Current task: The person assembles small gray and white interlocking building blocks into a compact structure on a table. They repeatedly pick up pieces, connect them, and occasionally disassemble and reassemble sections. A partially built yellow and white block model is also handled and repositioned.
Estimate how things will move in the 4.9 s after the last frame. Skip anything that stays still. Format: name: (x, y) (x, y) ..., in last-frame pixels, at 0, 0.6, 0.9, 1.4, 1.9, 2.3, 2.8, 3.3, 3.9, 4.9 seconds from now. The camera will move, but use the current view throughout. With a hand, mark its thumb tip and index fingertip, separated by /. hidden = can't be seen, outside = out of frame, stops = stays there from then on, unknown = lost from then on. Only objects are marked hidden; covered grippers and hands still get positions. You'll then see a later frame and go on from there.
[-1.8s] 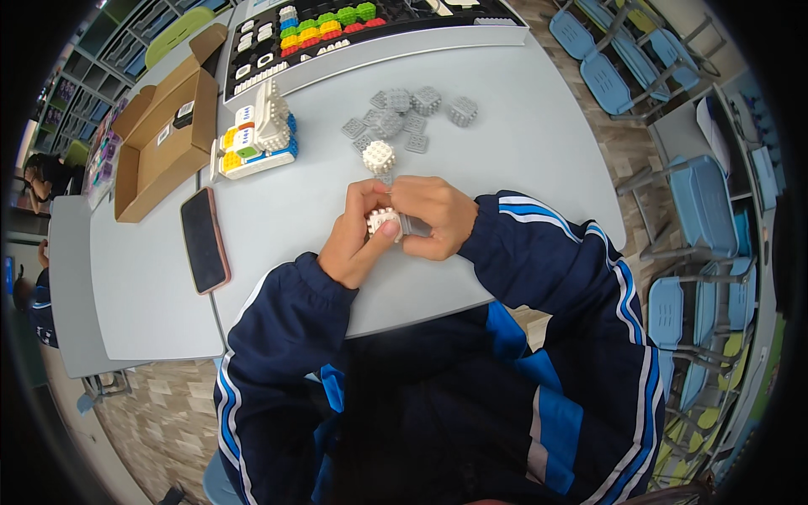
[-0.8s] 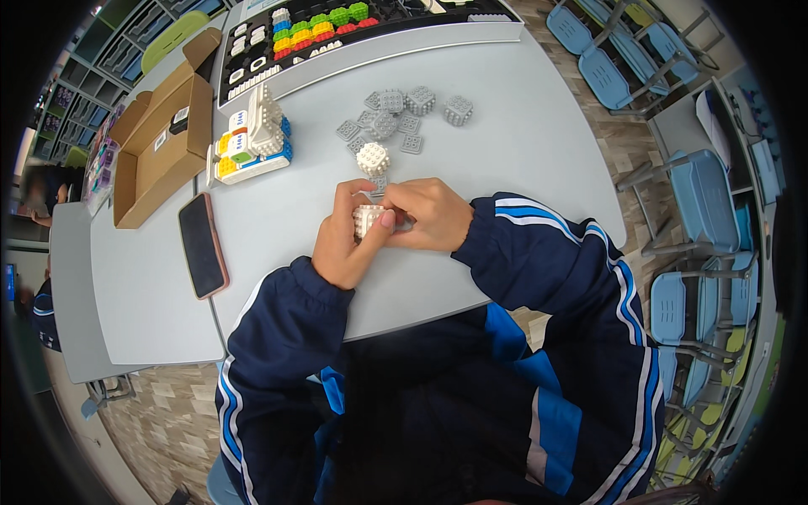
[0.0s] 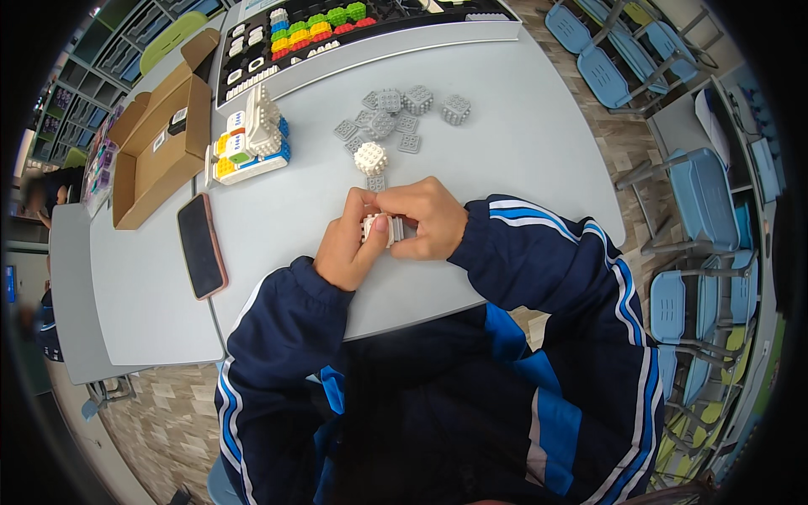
white studded cube: (375, 229) (377, 229) (378, 233) (358, 186) (362, 178) (358, 179) (383, 135) stops
white studded cube: (370, 158) (370, 158) (370, 158) (370, 158) (370, 158) (370, 158) (381, 113) stops
small gray connector plate: (396, 229) (397, 226) (407, 227) (394, 174) (416, 168) hidden hidden hidden hidden hidden
yellow, white and blue block model: (251, 143) (251, 143) (251, 143) (251, 143) (251, 143) (251, 143) (248, 138) (266, 149) (312, 154) (315, 167)
short white block plate: (256, 109) (256, 109) (256, 109) (256, 109) (256, 109) (256, 109) (257, 109) (301, 126) (373, 170) (391, 186)
long white block plate: (208, 164) (208, 164) (208, 164) (208, 164) (208, 164) (208, 164) (207, 162) (212, 162) (244, 136) (253, 145)
gray studded cube: (389, 100) (389, 100) (389, 100) (389, 100) (389, 100) (389, 100) (395, 73) stops
left hand: (382, 217)/(378, 207) (379, 217)/(377, 212) (373, 216)/(376, 212) (369, 202)/(350, 167) (363, 199)/(349, 156) (311, 179)/(293, 152) (287, 159)/(229, 141) (303, 177)/(254, 142) (325, 199)/(318, 150) (314, 214)/(294, 149)
right hand: (398, 243)/(375, 217) (402, 240)/(389, 220) (407, 231)/(390, 222) (392, 189)/(388, 165) (403, 171)/(388, 142) (380, 223)/(354, 203) (378, 198)/(370, 155) (376, 198)/(369, 155) (380, 167)/(366, 177) (384, 186)/(368, 186)

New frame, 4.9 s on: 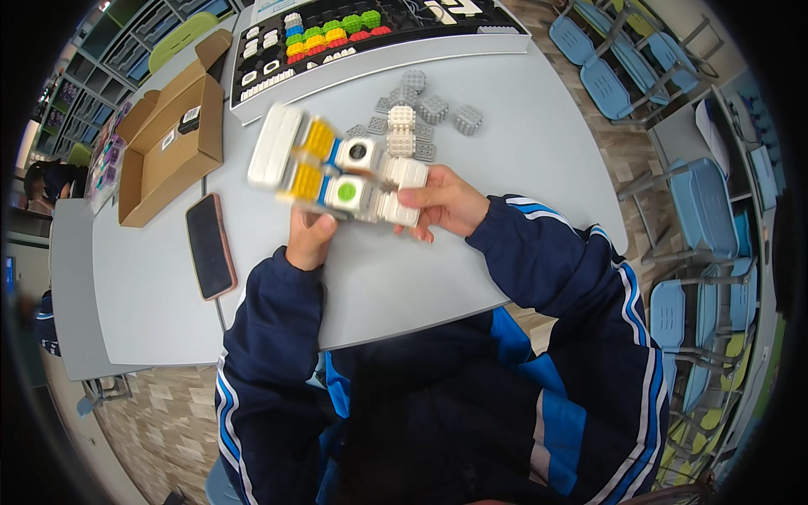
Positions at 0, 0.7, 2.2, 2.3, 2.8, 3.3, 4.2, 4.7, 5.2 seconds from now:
yellow, white and blue block model: (333, 170) (348, 224) (377, 252) (383, 256) (384, 256) (376, 246) (372, 241) (391, 269) (401, 275)
long white block plate: (274, 145) (322, 262) (402, 317) (416, 323) (421, 319) (404, 305) (391, 295) (431, 340) (444, 341)
left hand: (333, 216)/(312, 152) (380, 252)/(321, 156) (379, 234)/(362, 197) (383, 240)/(373, 204) (387, 240)/(371, 199) (375, 220)/(362, 186) (369, 210)/(356, 178) (384, 251)/(381, 224) (389, 260)/(384, 225)
right hand: (402, 192)/(385, 191) (392, 214)/(386, 195) (401, 218)/(386, 199) (400, 220)/(389, 202) (397, 218)/(392, 205) (401, 208)/(390, 201) (401, 215)/(391, 199) (395, 233)/(396, 205) (395, 237)/(384, 216)

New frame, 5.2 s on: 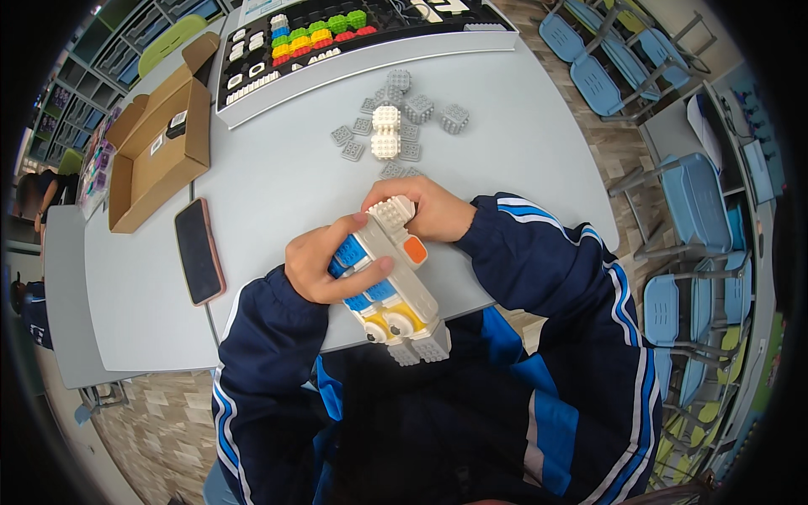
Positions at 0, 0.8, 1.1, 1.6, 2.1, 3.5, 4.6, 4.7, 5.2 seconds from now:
yellow, white and blue block model: (386, 278) (367, 247) (337, 226) (295, 191) (355, 247) (347, 293) (356, 297) stops
short white block plate: hidden hidden (399, 214) (414, 188) (437, 152) (422, 235) (428, 267) stops
long white block plate: (431, 343) (399, 307) (322, 271) (231, 154) (375, 163) (411, 257) (416, 267) stops
left hand: (374, 263)/(367, 228) (370, 233)/(341, 186) (357, 249)/(313, 163) (280, 203)/(303, 161) (309, 198)/(371, 204) (327, 257)/(352, 273) (342, 253)/(353, 283) (342, 250)/(355, 281) (343, 246)/(356, 271)
right hand: (380, 240)/(368, 219) (393, 220)/(381, 201) (399, 242)/(369, 200) (406, 213)/(378, 162) (414, 182)/(413, 120) (405, 275)/(388, 247) (407, 263)/(388, 245) (407, 258)/(388, 242) (406, 256)/(388, 243)

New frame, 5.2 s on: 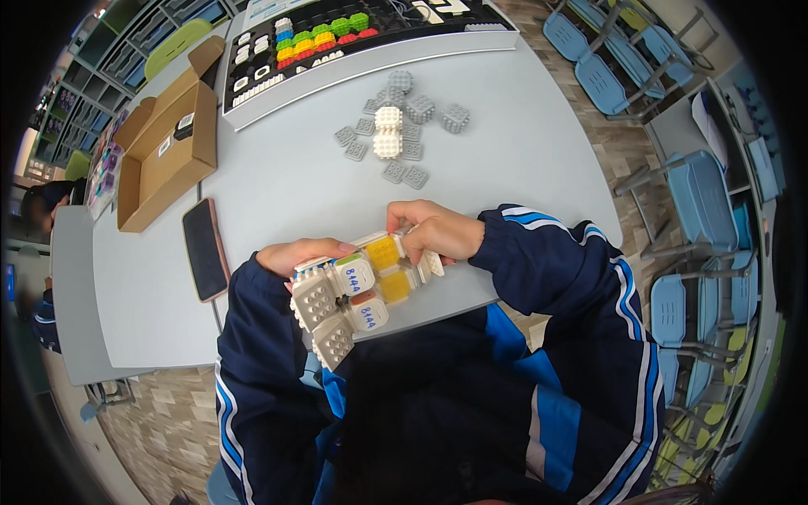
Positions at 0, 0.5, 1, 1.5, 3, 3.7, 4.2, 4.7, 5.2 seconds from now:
yellow, white and blue block model: (361, 288) (362, 286) (360, 285) (359, 284) (273, 157) (249, 162) stops
short white block plate: (433, 263) (435, 263) (436, 263) (436, 265) (441, 143) (443, 155) (398, 231) (367, 230) (372, 242)
long white block plate: (420, 261) (423, 263) (424, 263) (424, 264) (427, 145) (427, 150) (391, 230) (359, 233) (366, 242)
left hand: (348, 244)/(360, 268) (350, 241)/(363, 266) (345, 242)/(359, 268) (345, 242)/(362, 263) (304, 188)/(266, 156) (263, 169)/(167, 195) (408, 251)/(380, 193) (391, 239)/(379, 191) (398, 256)/(372, 186)
right hand: (409, 253)/(392, 241) (414, 258)/(395, 240) (418, 259)/(397, 241) (420, 260)/(397, 243) (424, 148)/(426, 137) (410, 171)/(426, 133) (392, 230)/(386, 219) (389, 233)/(365, 205) (391, 241)/(357, 218)

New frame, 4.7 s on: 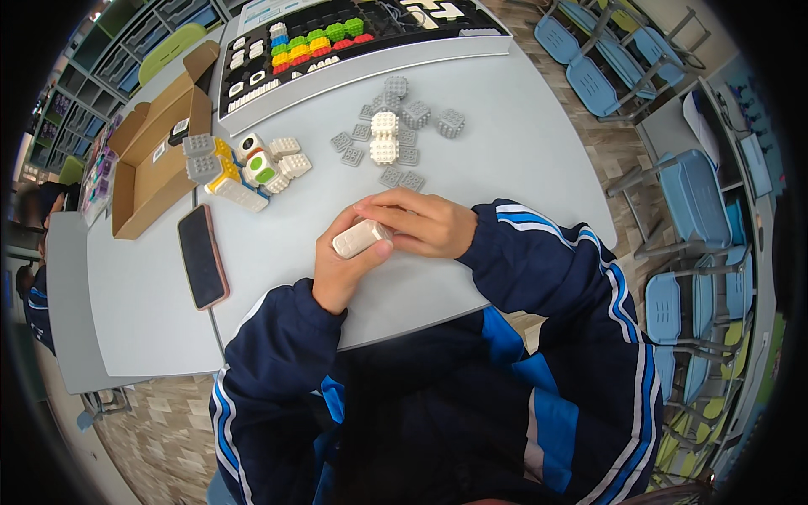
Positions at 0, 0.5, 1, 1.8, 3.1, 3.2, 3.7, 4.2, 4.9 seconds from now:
small gray connector plate: (412, 182) (412, 182) (412, 182) (412, 182) (412, 182) (412, 182) (412, 182) (408, 174) (393, 179)
short white block plate: (365, 236) (370, 247) (372, 246) (465, 5) hidden hidden hidden hidden hidden
long white block plate: (357, 239) (364, 247) (366, 246) (459, 6) hidden hidden hidden hidden hidden
left hand: (389, 244)/(376, 197) (396, 261)/(369, 192) (385, 265)/(373, 197) (389, 232)/(398, 200) (388, 255)/(402, 235) (388, 254)/(401, 236) (352, 213)/(354, 202) (345, 205)/(348, 196) (353, 211)/(354, 196)
right hand: (387, 238)/(364, 211) (389, 247)/(355, 224) (385, 243)/(361, 227) (467, 17)/outside (464, 24)/(456, 16) (462, 22)/(455, 14) (402, 153)/(402, 141) (413, 188)/(414, 170) (400, 198)/(398, 178)

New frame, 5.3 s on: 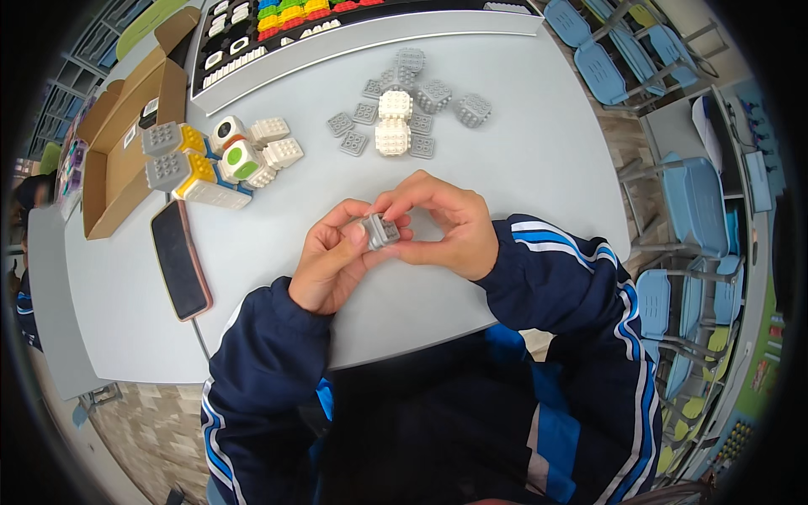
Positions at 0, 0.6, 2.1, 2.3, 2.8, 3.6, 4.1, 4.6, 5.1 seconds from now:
small gray connector plate: (385, 231) (396, 224) (499, 67) (503, 24) outside hidden hidden hidden hidden
small gray connector plate: (375, 231) (389, 226) (496, 68) (501, 24) outside hidden hidden hidden hidden
left hand: (360, 228)/(379, 209) (389, 235)/(385, 209) (399, 232)/(386, 179) (398, 235)/(386, 175) (394, 238)/(384, 183) (386, 238)/(386, 197) (377, 238)/(378, 199) (383, 243)/(390, 212) (374, 242)/(390, 231)
right hand: (394, 250)/(391, 220) (408, 244)/(405, 224) (499, 77)/(500, 59) (506, 29)/(506, 15) (501, 1)/outside (479, 3)/(488, 1) (467, 7)/outside (463, 8)/(470, 6) (444, 180)/(430, 161)

